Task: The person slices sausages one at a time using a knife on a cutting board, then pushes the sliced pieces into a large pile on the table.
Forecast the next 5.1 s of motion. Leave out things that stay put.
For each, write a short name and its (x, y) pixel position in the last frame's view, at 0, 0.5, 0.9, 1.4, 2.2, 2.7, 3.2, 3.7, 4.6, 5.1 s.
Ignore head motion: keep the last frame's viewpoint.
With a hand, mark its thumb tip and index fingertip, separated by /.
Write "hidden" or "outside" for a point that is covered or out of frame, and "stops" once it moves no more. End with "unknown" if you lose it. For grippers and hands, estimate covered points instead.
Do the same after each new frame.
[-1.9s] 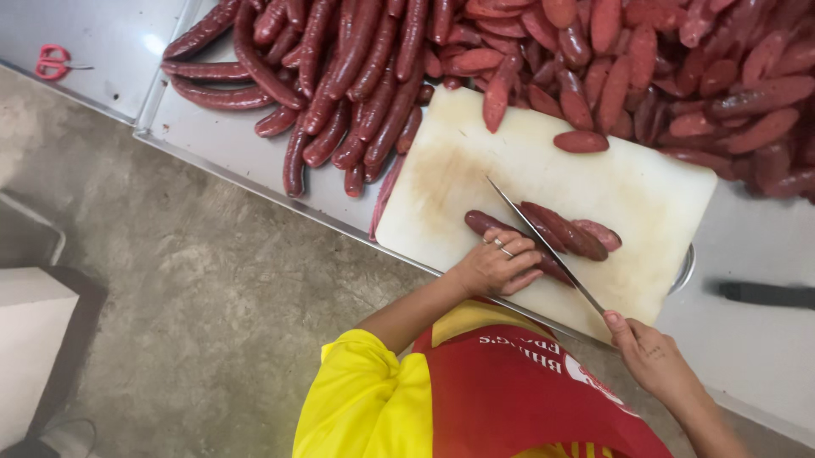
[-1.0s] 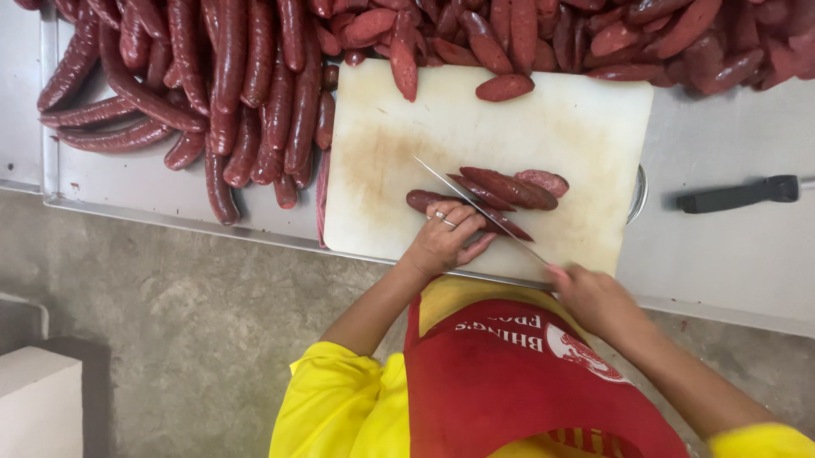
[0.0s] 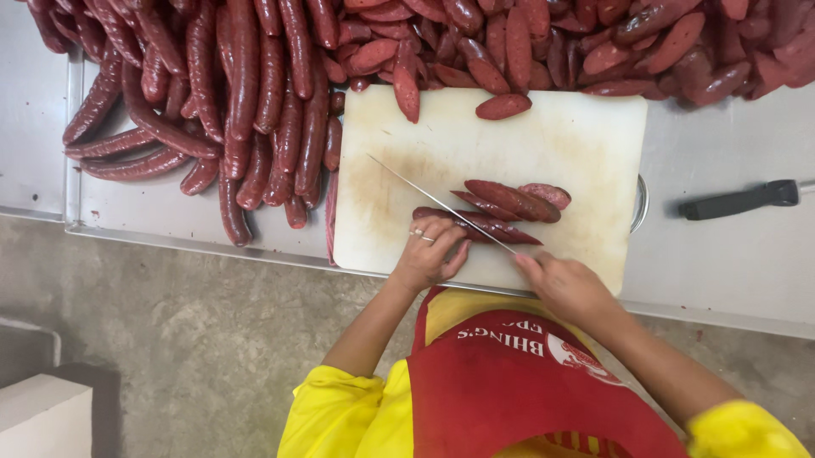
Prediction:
large kitchen knife with dark handle: (469, 224) (461, 228) (523, 271) (444, 227) (613, 287) (551, 257) outside (614, 153) (594, 260) (585, 281)
dark red sausage: (490, 214) (490, 215) (493, 213) (487, 216) (511, 219) (477, 157) hidden hidden hidden hidden
dark red sausage: hidden hidden hidden hidden hidden hidden hidden outside (497, 217) (490, 221)
left hand: (466, 244)/(465, 234) (461, 242)/(458, 233) (445, 237)/(441, 229) (441, 237)/(439, 229) (497, 220)/(467, 196) (514, 175)/(448, 140) unknown
right hand: (531, 273)/(529, 258) (511, 270)/(532, 279) (585, 321)/(583, 312) (500, 274)/(514, 271) (652, 296)/(648, 347) (574, 257)/(576, 305) outside/(634, 66) (633, 211)/(603, 242) (653, 306)/(644, 319) (645, 326)/(657, 328)

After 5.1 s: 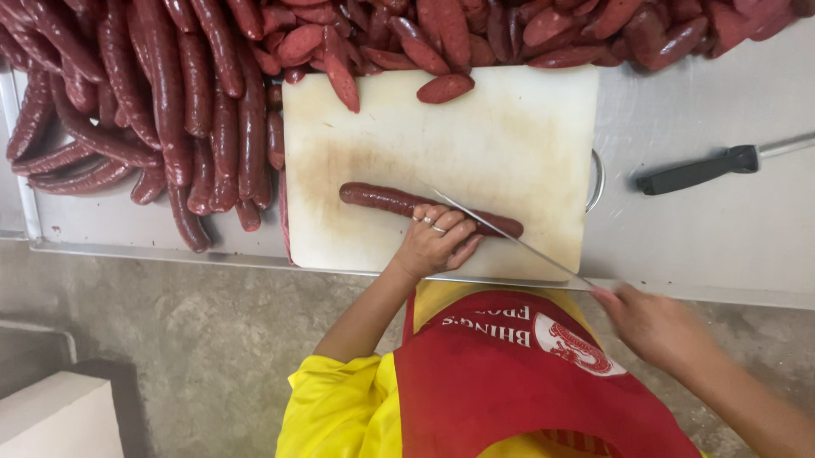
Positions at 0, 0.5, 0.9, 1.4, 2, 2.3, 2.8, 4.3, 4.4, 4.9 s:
large kitchen knife with dark handle: (541, 257) (555, 279) (438, 206) (484, 237) (505, 204) (509, 198) (506, 233) (467, 242) (414, 218) (515, 281)
dark red sausage: (430, 209) (434, 216) (428, 217) (433, 220) (466, 232) (464, 233) (455, 234) (450, 226) (449, 226) (460, 231)
left hand: (477, 236)/(472, 228) (470, 240)/(462, 231) (460, 244)/(452, 234) (455, 241)/(444, 231) (464, 251)/(437, 217) (465, 256)/(442, 226) (458, 256)/(448, 247) (439, 251)/(428, 241) (438, 252)/(427, 243) (431, 252)/(425, 244)
right hand: (600, 298)/(616, 299) (615, 330)/(627, 322) (509, 254)/(516, 247) (535, 278)/(550, 287) (551, 233)/(553, 232) (562, 233)/(572, 238) (565, 268)/(576, 289) (517, 276)/(540, 287) (480, 261)/(495, 260) (567, 318)/(587, 327)

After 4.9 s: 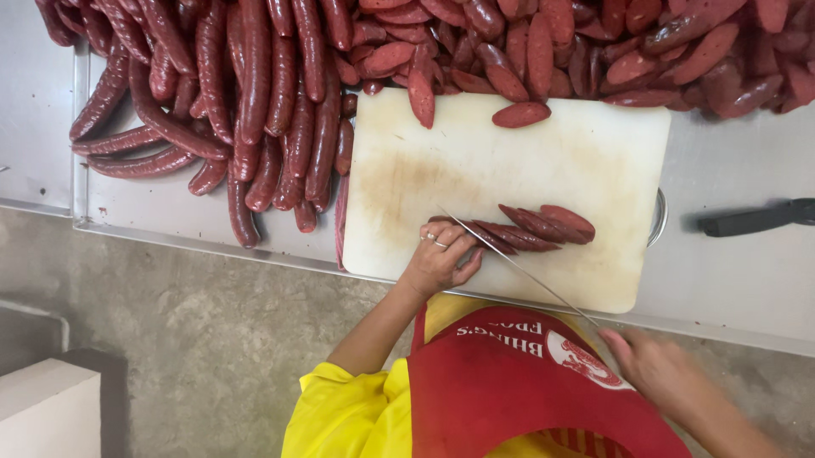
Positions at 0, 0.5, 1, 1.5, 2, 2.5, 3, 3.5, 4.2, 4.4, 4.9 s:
large kitchen knife with dark handle: (550, 291) (523, 271) (442, 221) (641, 290) (590, 269) (761, 53) (718, 167) (623, 197) (680, 196) (631, 208) (657, 272)
dark red sausage: (512, 232) (514, 228) (508, 226) (523, 231) (523, 178) outside hidden hidden hidden hidden hidden
dark red sausage: (309, 42) (309, 42) (309, 42) (309, 42) (309, 42) (309, 42) (309, 42) (256, 28) (519, 215) (504, 218) (511, 210)
left hand: (478, 249)/(476, 239) (460, 243)/(457, 235) (457, 244)/(454, 237) (482, 216)/(462, 198) (557, 187)/(486, 150) outside outside outside (536, 233)/(514, 199) (525, 240)/(512, 211) (579, 242)/(580, 236)
right hand: (603, 332)/(620, 344) (593, 327)/(595, 315) (501, 268)/(513, 263) (668, 312)/(664, 365) (616, 262)/(612, 313) (765, 159)/(690, 201) (719, 254)/(670, 277) (649, 262)/(613, 288) (695, 285)/(652, 301) (683, 295)/(657, 315) (744, 326)/(764, 331)

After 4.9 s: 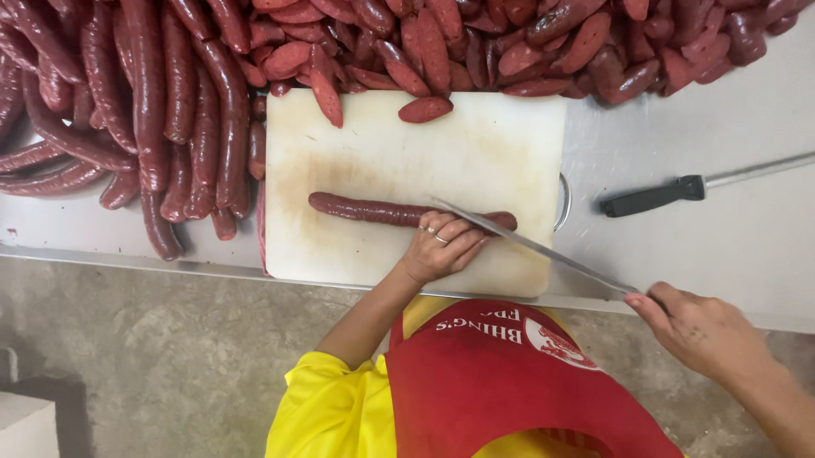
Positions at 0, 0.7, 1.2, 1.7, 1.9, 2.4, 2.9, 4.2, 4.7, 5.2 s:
large kitchen knife with dark handle: (560, 260) (499, 230) (454, 216) (521, 267) (416, 213) (491, 267) (437, 235) (361, 208) (488, 273) (365, 202)
dark red sausage: (413, 215) (411, 213) (401, 215) (390, 215) (387, 217) (376, 214) (388, 215) (398, 213) (417, 205) (421, 205)
left hand: (481, 239)/(477, 234) (471, 237)/(465, 229) (463, 238)/(458, 231) (425, 236)/(420, 227) (422, 238)/(417, 230) (394, 232)/(388, 223) (380, 231)/(374, 224) (339, 233)/(332, 220) (379, 235)/(379, 225) (379, 238)/(378, 229)
right hand: (632, 303)/(654, 305) (577, 270)/(558, 248) (520, 256)/(518, 249) (572, 300)/(591, 307) (472, 254)/(487, 253) (540, 301)/(562, 305) (509, 283)/(495, 260) (410, 236)/(440, 251) (560, 334)/(563, 311) (437, 248)/(423, 229)

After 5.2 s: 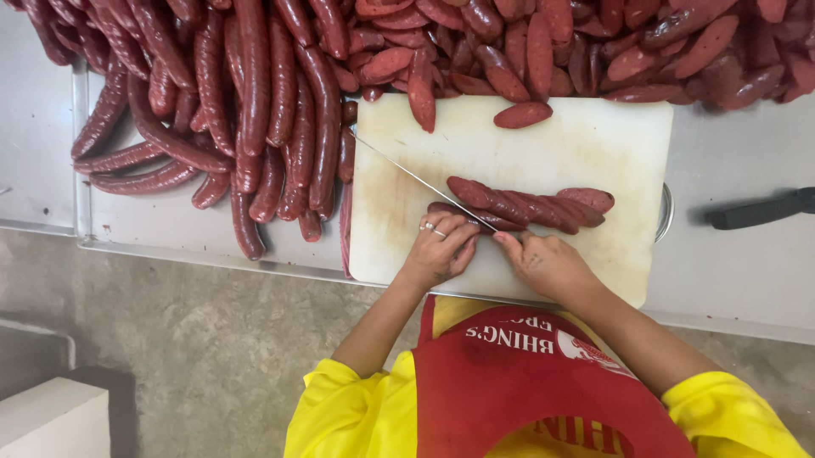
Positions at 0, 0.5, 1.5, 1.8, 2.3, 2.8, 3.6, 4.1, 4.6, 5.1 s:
large kitchen knife with dark handle: (452, 204) (525, 266) (609, 286) (572, 261) (642, 25) (652, 151) (692, 162) (640, 226) (646, 308) (571, 257)
dark red sausage: (522, 210) (524, 210) (518, 208) (492, 158) outside hidden hidden hidden hidden hidden
dark red sausage: (294, 19) (294, 19) (294, 19) (294, 19) (294, 19) outside outside (511, 238) (484, 225) (487, 228)
left hand: (471, 240)/(474, 230) (460, 236)/(461, 225) (521, 208)/(487, 183) (525, 178)/(482, 138) outside outside (306, 14)/(315, 34) (501, 252)/(515, 224) (558, 259)/(553, 250) (553, 260)/(547, 249)
right hand: (524, 255)/(510, 234) (572, 305)/(588, 312) (643, 297)/(634, 345) (596, 256)/(595, 305) (665, 104)/(605, 162) (654, 224)/(608, 257) (682, 255)/(628, 277) (708, 302)/(672, 326) (726, 369)/(750, 370) (658, 326)/(640, 302)

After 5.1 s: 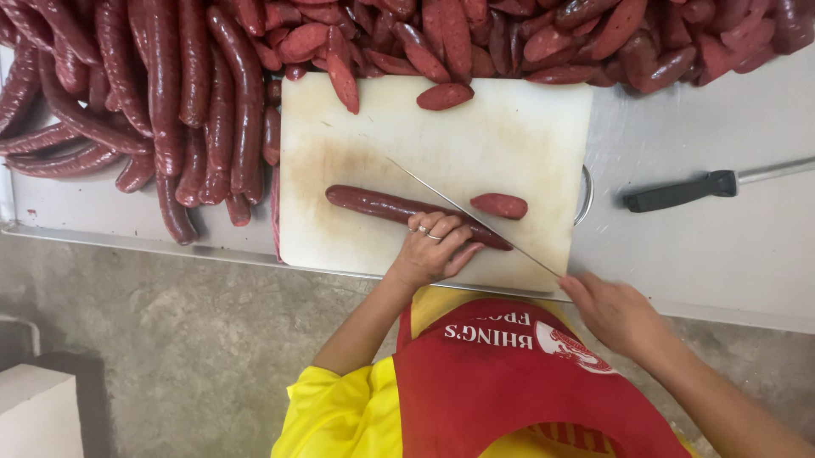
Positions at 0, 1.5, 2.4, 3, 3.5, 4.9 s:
large kitchen knife with dark handle: (503, 238) (527, 285) (495, 250) (433, 224) (493, 277) (472, 275)
dark red sausage: (420, 215) (428, 217) (437, 217) (438, 215) (434, 218) (437, 208)
left hand: (478, 244)/(469, 233) (442, 240)/(437, 233) (413, 236)/(415, 230) (423, 234)/(419, 230) (394, 233)/(389, 224) (358, 221)/(352, 212)
right hand: (581, 299)/(567, 277) (583, 337)/(601, 331) (551, 305)/(560, 293) (481, 265)/(500, 264) (548, 332)/(571, 331) (521, 323)/(541, 328)

